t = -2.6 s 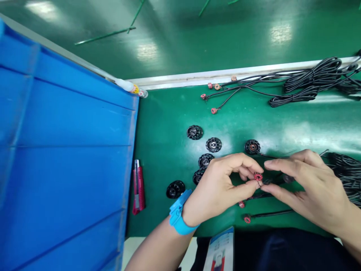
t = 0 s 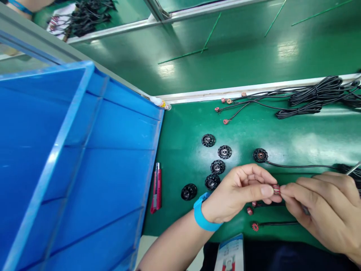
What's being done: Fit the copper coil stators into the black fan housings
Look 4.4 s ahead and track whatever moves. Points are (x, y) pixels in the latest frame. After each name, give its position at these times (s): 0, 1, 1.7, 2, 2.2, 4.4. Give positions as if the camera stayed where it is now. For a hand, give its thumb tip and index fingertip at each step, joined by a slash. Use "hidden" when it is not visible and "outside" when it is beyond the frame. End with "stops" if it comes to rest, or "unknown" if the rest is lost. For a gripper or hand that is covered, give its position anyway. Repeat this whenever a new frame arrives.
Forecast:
red copper coil stator with black cable: (276, 190) (284, 186) outside hidden hidden hidden
round black fan housing: hidden hidden (227, 185) (227, 185) (235, 183) (263, 180)
dark-handled screwdriver: (316, 202) (321, 195) hidden hidden hidden (304, 189)
left hand: (281, 195)/(273, 186) (282, 198)/(272, 180) (229, 178)/(230, 160) (223, 195)/(230, 172) (232, 192)/(236, 181) (255, 181)/(260, 176)
right hand: (289, 192)/(285, 195) (292, 185)/(288, 185) outside unknown

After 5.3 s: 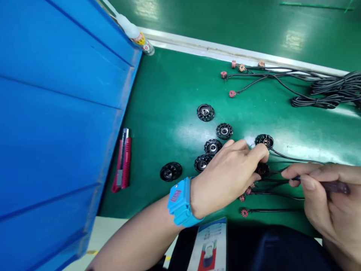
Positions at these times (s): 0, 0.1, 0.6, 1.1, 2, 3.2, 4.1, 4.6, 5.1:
orange copper coil stator with black cable: (252, 185) (252, 185) (252, 185) (251, 168) (287, 188) (289, 192) (290, 184) (287, 181) (290, 186)
round black fan housing: (262, 169) (262, 169) (261, 156) (260, 152) stops
dark-handled screwdriver: (319, 183) (318, 183) hidden hidden (332, 198) (335, 206) (334, 188) (324, 195) (332, 198)
left hand: (254, 176)/(262, 165) (254, 176)/(262, 166) (256, 166)/(261, 158) (250, 174)/(249, 169) (308, 203)/(284, 184) (301, 202)/(288, 186) (301, 191)/(287, 178) (299, 186)/(289, 173) (302, 193)/(294, 184)

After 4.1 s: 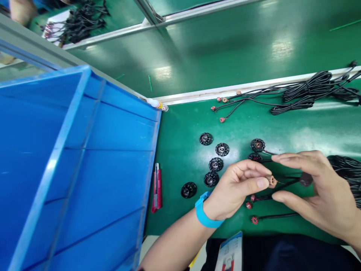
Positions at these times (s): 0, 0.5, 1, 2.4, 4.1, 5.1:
orange copper coil stator with black cable: (271, 181) (272, 180) (275, 183) (273, 185) (287, 180) (265, 176)
round black fan housing: (222, 149) (222, 149) (222, 149) (222, 149) (224, 154) (264, 175)
dark-handled screwdriver: (307, 178) (305, 186) (309, 188) (318, 195) (325, 184) (323, 161)
left hand: (274, 185)/(269, 177) (273, 181)/(269, 172) (278, 187)/(277, 181) (275, 193)/(275, 182) (224, 161)/(223, 151) (263, 183)/(259, 172)
right hand: (276, 187)/(278, 172) (272, 182)/(271, 175) (274, 185)/(273, 178) (282, 185)/(276, 184) (285, 184)/(279, 182) (275, 183)/(267, 176)

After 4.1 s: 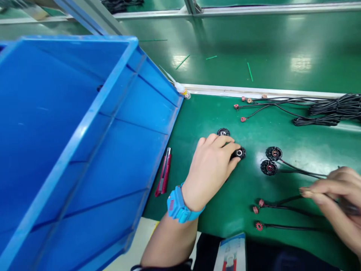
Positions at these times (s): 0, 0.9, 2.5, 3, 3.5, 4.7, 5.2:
orange copper coil stator with black cable: (304, 191) (278, 183) hidden hidden hidden (276, 164) (276, 164)
red copper coil stator with black cable: (262, 203) (262, 203) (262, 203) (262, 203) (262, 203) (262, 203) (273, 192)
round black fan housing: (239, 153) (273, 182) (276, 178) (276, 179) (276, 178) (275, 164) (276, 164)
dark-handled screwdriver: (347, 203) (347, 180) hidden (319, 199) hidden hidden (350, 203)
left hand: (238, 159)/(239, 150) (272, 190)/(270, 178) (275, 188)/(273, 178) (275, 189)/(273, 179) (274, 188)/(272, 178) (267, 184)/(268, 171) (275, 199)/(277, 190)
right hand: (300, 195)/(294, 192) (288, 192)/(281, 183) unknown

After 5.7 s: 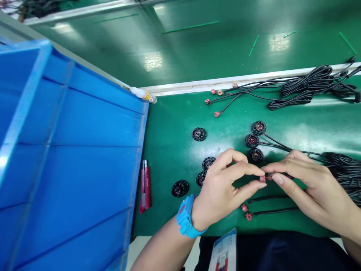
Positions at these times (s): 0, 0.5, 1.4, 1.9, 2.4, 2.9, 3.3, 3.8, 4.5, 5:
red copper coil stator with black cable: (263, 178) (264, 178) (265, 177) (269, 178) (266, 176) (266, 178) (272, 180) (267, 180) (354, 145) (354, 146)
dark-handled screwdriver: (309, 179) (297, 175) (299, 178) (305, 182) (304, 183) (302, 182) (305, 181) (310, 187) hidden hidden
left hand: (264, 181)/(263, 175) (271, 186)/(266, 182) (271, 190)/(264, 177) (271, 190)/(273, 176) (269, 183)/(268, 176) (272, 187)/(266, 179) (269, 185)/(262, 174) (273, 190)/(264, 182) (220, 143)/(215, 129) (242, 165)/(245, 157)
right hand: (276, 180)/(263, 175) (277, 183)/(265, 174) (271, 186)/(268, 174) (273, 181)/(271, 177) (272, 178)/(270, 175) (273, 181)/(270, 178) (280, 179)/(280, 183) (273, 184)/(270, 175) (345, 146)/(332, 156) (340, 151)/(333, 162)

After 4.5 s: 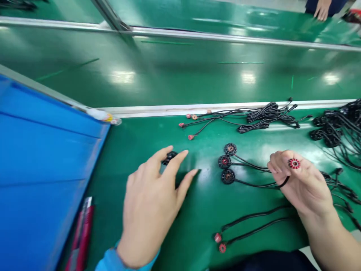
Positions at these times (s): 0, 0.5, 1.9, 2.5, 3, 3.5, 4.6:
red copper coil stator with black cable: (294, 163) (294, 165) (241, 202) (238, 198) (238, 197) (238, 197) hidden
round black fan housing: (170, 158) hidden (206, 185) (206, 185) (206, 185) (206, 185) (206, 189)
left hand: (194, 169)/(188, 155) (215, 190)/(218, 181) (245, 210)/(242, 199) (241, 200)/(241, 195) (241, 199)/(241, 196) (243, 199)/(241, 196) (206, 202)/(211, 184)
right hand: (290, 164)/(285, 173) (286, 170)/(286, 179) (247, 200)/(247, 202) (245, 207)/(247, 187) (247, 200)/(245, 197) (249, 197)/(242, 197) unknown

